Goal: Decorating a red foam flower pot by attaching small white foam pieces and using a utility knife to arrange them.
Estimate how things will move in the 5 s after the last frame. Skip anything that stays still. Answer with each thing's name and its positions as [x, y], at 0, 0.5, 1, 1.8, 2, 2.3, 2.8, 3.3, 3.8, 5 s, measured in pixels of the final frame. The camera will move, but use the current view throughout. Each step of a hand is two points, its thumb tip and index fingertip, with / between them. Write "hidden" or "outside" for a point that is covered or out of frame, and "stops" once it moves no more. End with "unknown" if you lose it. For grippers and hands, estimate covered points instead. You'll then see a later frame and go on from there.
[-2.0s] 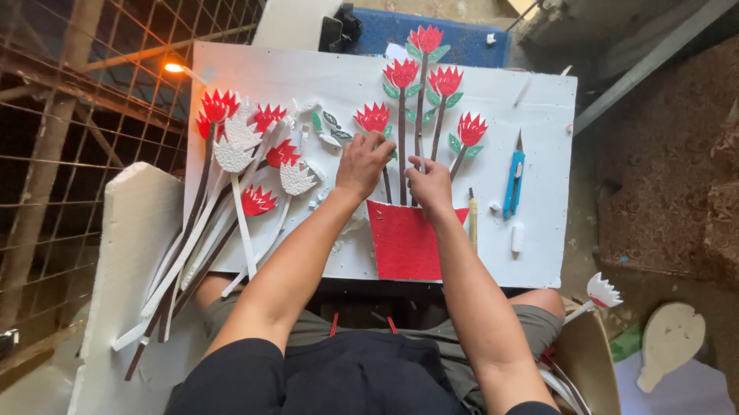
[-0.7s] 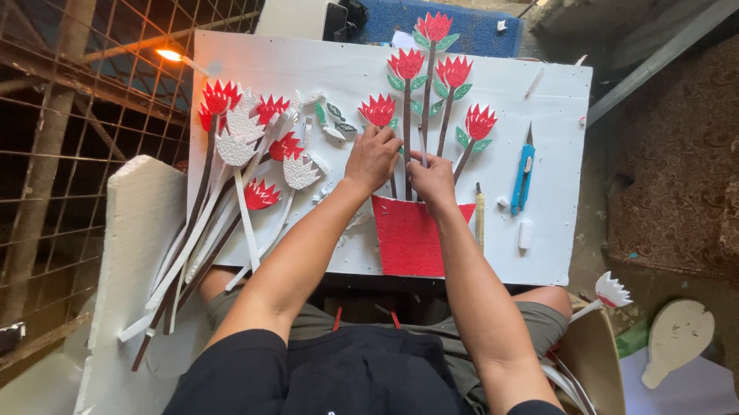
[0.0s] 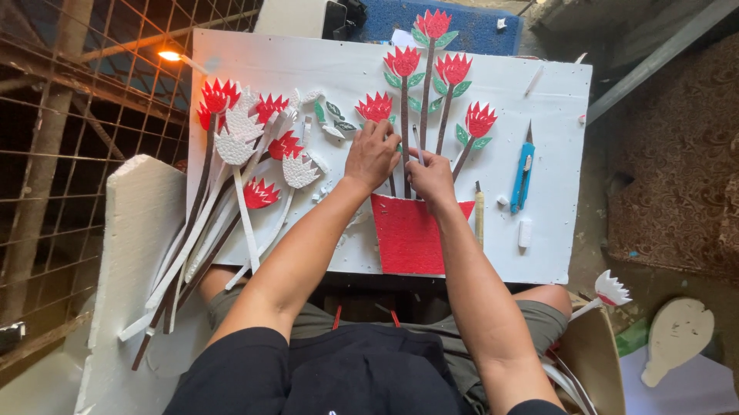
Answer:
blue utility knife: [523, 173] [523, 173] [523, 173] [523, 173] [523, 173] [523, 173] [523, 173] [523, 173] [523, 161] [366, 275]
thin applicator stick: [418, 143] [443, 171] [400, 263] [336, 219] [335, 226] [340, 230] [528, 236] [508, 236] [499, 241] [499, 241]
green and white foam leaf: hidden [345, 215] [344, 215] [304, 245] [308, 240] [314, 236] [333, 239] [325, 246] [323, 250] [340, 248]
left hand: [397, 152]/[395, 143] [346, 177]/[347, 169] [343, 224]/[338, 214] [307, 244]/[299, 228] [310, 240]/[303, 226] [312, 240]/[309, 231] [337, 245]/[330, 236] [329, 251]/[317, 233] [323, 251]/[313, 239] [340, 247]/[334, 237]
right hand: [410, 166]/[408, 153] [439, 191]/[434, 178] [399, 257]/[400, 247] [326, 231]/[331, 228] [334, 225]/[339, 219] [338, 245]/[344, 233] [524, 250]/[530, 241] [505, 242]/[508, 232] [511, 177]/[535, 170] [374, 294]/[368, 267]

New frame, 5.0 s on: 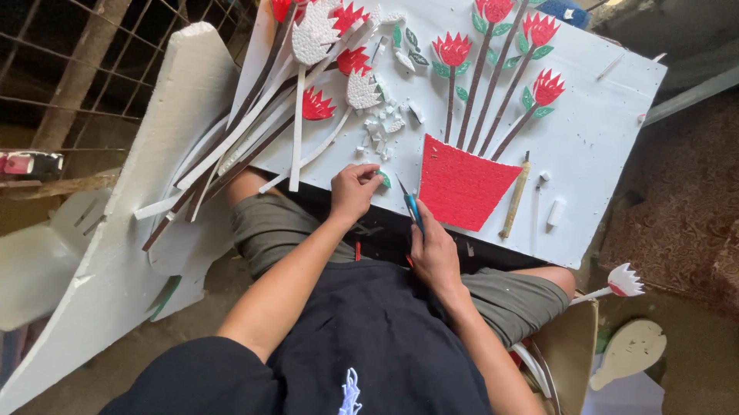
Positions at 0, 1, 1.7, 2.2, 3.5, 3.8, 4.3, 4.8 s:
blue utility knife: [412, 206] [401, 202] [396, 206] [400, 214] [510, 69] [506, 71] [409, 166] [419, 189]
green and white foam leaf: [383, 180] [384, 181] [384, 179] [384, 180] [485, 99] [478, 102] [393, 192] [391, 204]
left hand: [381, 179]/[377, 168] [381, 177]/[380, 166] [379, 177]/[380, 167] [380, 180]/[381, 169] [384, 187]/[385, 177] [365, 157]/[365, 153] [395, 201]/[394, 187] [394, 218]/[400, 204]
right hand: [415, 226]/[415, 200] [408, 228]/[407, 202] [401, 232]/[402, 205] [404, 240]/[406, 212] [491, 94]/[507, 72] [486, 98]/[500, 76] [391, 196]/[404, 169] [399, 209]/[414, 191]

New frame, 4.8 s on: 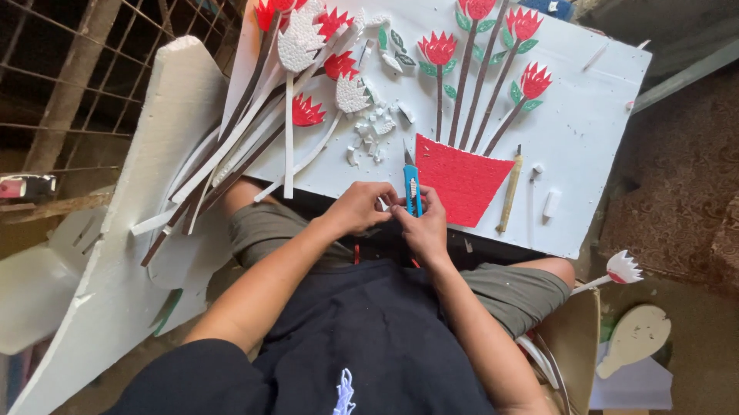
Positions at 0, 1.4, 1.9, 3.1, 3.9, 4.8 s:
blue utility knife: [412, 188] [402, 198] [394, 195] [399, 204] [438, 95] [438, 95]
green and white foam leaf: [386, 204] [398, 170] [396, 172] [399, 162] [389, 141] [476, 93]
left hand: [390, 218]/[395, 204] [395, 171]/[408, 165] [395, 167]/[406, 166] [394, 160]/[406, 157] [385, 146]/[391, 121] [453, 116]/[434, 93]
right hand: [394, 209]/[408, 190] [407, 226]/[410, 204] [405, 229]/[404, 201] [408, 245]/[406, 215] [400, 180]/[405, 154] [479, 99]/[475, 86]

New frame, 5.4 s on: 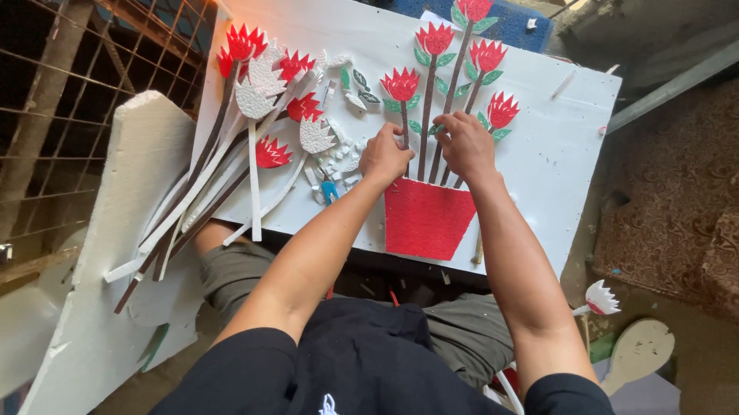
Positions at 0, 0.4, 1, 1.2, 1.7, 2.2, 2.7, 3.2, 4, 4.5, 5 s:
blue utility knife: [330, 194] [330, 194] [330, 194] [330, 194] [260, 248] [278, 284] [267, 275] [275, 264] [281, 251] [285, 253] [293, 276]
green and white foam leaf: [435, 129] [433, 130] [419, 141] [371, 178] [312, 208] [326, 210] [329, 207] [331, 207] [333, 206] [335, 203] [328, 207]
left hand: [409, 155]/[399, 134] [408, 156]/[398, 135] [410, 149]/[406, 135] [371, 188]/[364, 173] [315, 216]/[307, 199] [328, 217]/[325, 204] [330, 213]/[329, 199] [332, 212]/[330, 200] [332, 209]/[331, 201] [332, 209]/[331, 201] [326, 214]/[322, 203]
right hand: [441, 135]/[435, 123] [439, 134]/[433, 122] [425, 144]/[419, 133] [375, 185]/[368, 172] [329, 241]/[335, 209] [355, 265]/[358, 236] [349, 263]/[349, 232] [351, 262]/[350, 230] [353, 257]/[351, 224] [351, 258]/[350, 226] [357, 270]/[358, 238]

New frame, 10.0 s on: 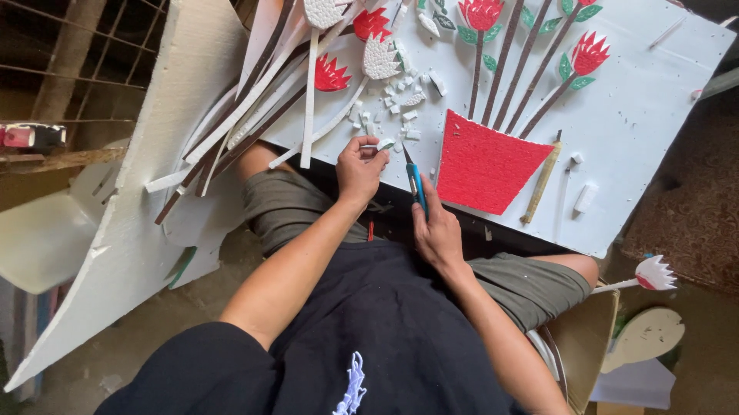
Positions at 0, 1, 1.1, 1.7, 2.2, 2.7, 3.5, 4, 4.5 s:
blue utility knife: [416, 184] [417, 190] [415, 188] [406, 184] [408, 166] [390, 147] [404, 147] stops
green and white foam leaf: [386, 145] [385, 146] [386, 146] [386, 143] [383, 147] [377, 142] [442, 162] [455, 167] [506, 119]
left hand: [385, 154]/[377, 143] [382, 150]/[385, 135] [383, 150]/[386, 134] [384, 146]/[385, 131] [380, 149]/[380, 133] [377, 143]/[378, 123] [441, 159]/[440, 148] [456, 162]/[452, 153] [454, 151]/[450, 141]
right hand: [416, 207]/[420, 176] [416, 211]/[419, 181] [414, 209]/[417, 179] [407, 209]/[411, 178] [410, 192]/[413, 161] [395, 178]/[399, 143] [450, 167]/[455, 139] [457, 175]/[462, 155] [504, 127]/[505, 110]

